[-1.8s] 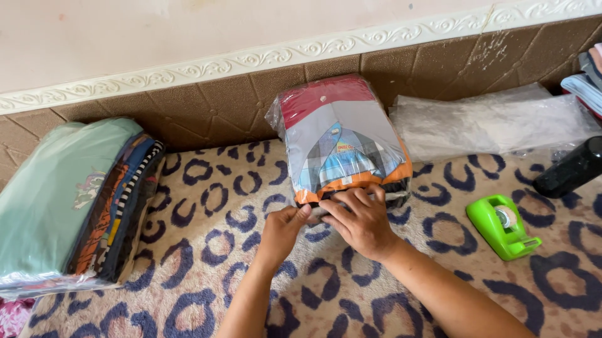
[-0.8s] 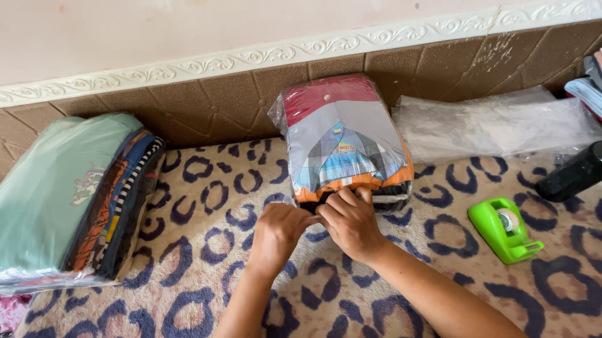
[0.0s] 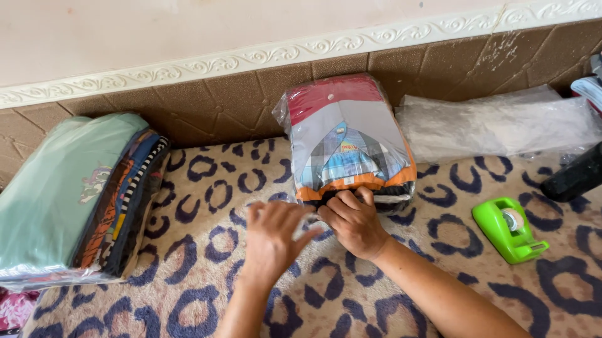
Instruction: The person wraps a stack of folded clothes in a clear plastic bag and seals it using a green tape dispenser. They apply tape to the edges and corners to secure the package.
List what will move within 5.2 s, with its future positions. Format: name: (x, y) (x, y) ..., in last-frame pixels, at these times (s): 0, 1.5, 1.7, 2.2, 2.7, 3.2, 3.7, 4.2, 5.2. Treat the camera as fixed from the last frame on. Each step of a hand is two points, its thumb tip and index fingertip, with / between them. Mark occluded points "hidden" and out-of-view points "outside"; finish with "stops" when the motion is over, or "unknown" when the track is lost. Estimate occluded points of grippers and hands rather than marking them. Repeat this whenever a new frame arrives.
left hand: (321, 229)/(312, 210) (316, 230)/(316, 238) (317, 226)/(329, 250) (299, 235)/(306, 202) (314, 221)/(302, 208) (319, 217)/(305, 208) (316, 224)/(306, 206) (318, 218)/(317, 213) (348, 211)/(346, 216)
right hand: (320, 210)/(324, 214) (308, 223)/(323, 238) (309, 223)/(321, 239) (314, 226)/(312, 226) (306, 223)/(319, 225) (314, 195)/(326, 232) (325, 218)/(333, 215) (327, 200)/(341, 208) (349, 194)/(363, 209)

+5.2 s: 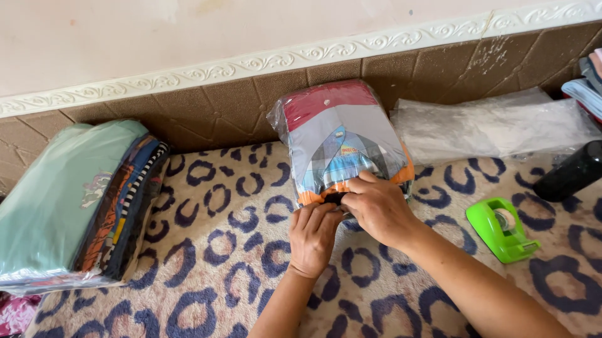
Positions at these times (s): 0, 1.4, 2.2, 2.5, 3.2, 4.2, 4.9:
left hand: (344, 212)/(342, 216) (339, 210)/(328, 212) (341, 210)/(336, 206) (338, 207)/(335, 210) (332, 207)/(331, 209) stops
right hand: (344, 195)/(358, 209) (343, 203)/(355, 209) (343, 201)/(355, 207) (369, 192)/(368, 189) (524, 239)/(519, 243) (538, 258)/(535, 256) (528, 259)/(529, 258)

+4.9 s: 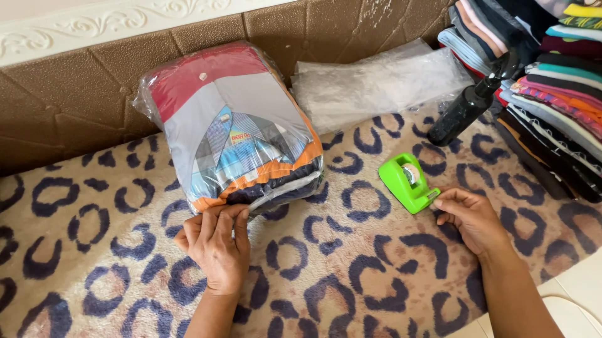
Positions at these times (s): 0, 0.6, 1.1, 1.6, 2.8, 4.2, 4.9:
strip of clear tape: hidden (433, 207) (330, 219) (260, 214) (261, 205) hidden hidden
left hand: (242, 207)/(243, 211) (243, 209)/(242, 211) (250, 209)/(246, 213) (250, 210)/(246, 216) (250, 210)/(249, 214) (261, 215)/(248, 226) (257, 217)/(255, 211)
right hand: (435, 203)/(437, 203) (442, 204)/(440, 205) (338, 229)/(332, 217) (269, 219)/(264, 215) (266, 204)/(256, 195) (264, 207)/(267, 206) (266, 206)/(266, 206)

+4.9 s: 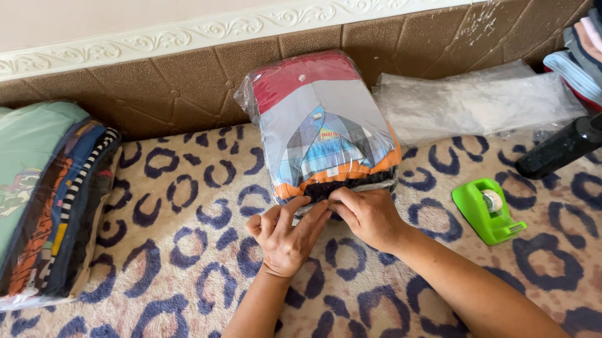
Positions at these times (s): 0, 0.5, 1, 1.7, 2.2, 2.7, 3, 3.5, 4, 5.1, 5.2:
stack of folded clothes in clear bag with red and grey shirt on top: (324, 127) (323, 127) (322, 126) (322, 127) (323, 128) (327, 127) (327, 127) (328, 131) (321, 128) (301, 189) (306, 184)
left hand: (325, 210)/(324, 204) (329, 209)/(324, 203) (323, 200)/(315, 204) (325, 200)/(314, 209) (318, 197)/(310, 208) (336, 200)/(318, 201) (329, 198)/(316, 204) (331, 196)/(253, 163) (284, 197)/(230, 168) (212, 191)/(227, 186) (224, 189)/(235, 179)
right hand: (331, 203)/(331, 204) (332, 203)/(330, 203) (331, 202)/(323, 194) (332, 199)/(334, 203) (332, 194)/(333, 204) (412, 147)/(405, 141) (401, 151)/(398, 139) (366, 190)/(397, 119) (368, 189)/(379, 154) outside (323, 331)/(298, 321)

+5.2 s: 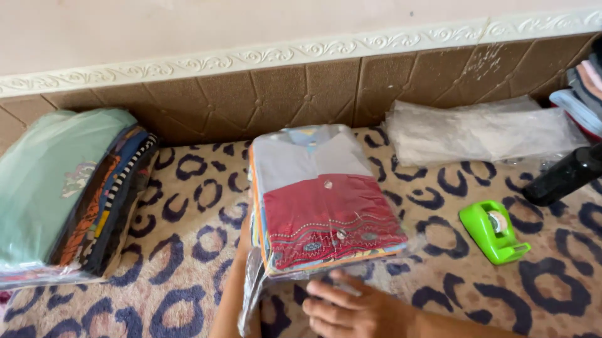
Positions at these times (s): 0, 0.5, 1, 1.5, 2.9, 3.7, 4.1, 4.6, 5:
stack of folded clothes in clear bag with red and grey shirt on top: (322, 200) (337, 171) (335, 165) (339, 165) (320, 157) (327, 158) (336, 159) stops
left hand: (247, 198)/(256, 191) (287, 188)/(293, 190) (275, 159)/(303, 176) (259, 173)/(275, 161) (255, 164)/(291, 166) (292, 237)/(270, 207) (239, 215)/(221, 207) (377, 204)/(412, 158) (364, 215)/(413, 172)
right hand: (332, 334)/(308, 323) (328, 243)/(298, 241) (396, 173)/(382, 152) (392, 216)/(389, 190) (353, 134)/(357, 115) (411, 213)/(417, 214) (451, 206)/(452, 192) (414, 221)/(417, 200) (413, 213)/(425, 221)

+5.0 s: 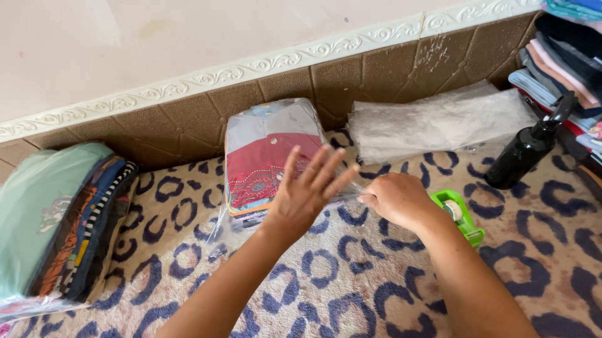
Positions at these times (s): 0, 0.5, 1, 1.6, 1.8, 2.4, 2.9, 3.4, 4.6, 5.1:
stack of folded clothes in clear bag with red and grey shirt on top: (275, 160) (276, 160) (263, 161) (258, 161) (260, 159) (262, 159) (261, 160) (267, 158) stops
left hand: (319, 209)/(351, 163) (338, 185)/(348, 179) (335, 174)/(341, 170) (304, 206)/(298, 207) (311, 215)/(297, 207) (299, 203)/(296, 206) stops
right hand: (365, 202)/(379, 208) (361, 209)/(374, 222) (323, 214)/(334, 225) (323, 209)/(323, 210) (324, 210)/(315, 207) (328, 214)/(313, 207) (487, 227)/(490, 224) (478, 227)/(474, 227) (487, 243)/(486, 245) (484, 243)/(483, 244)

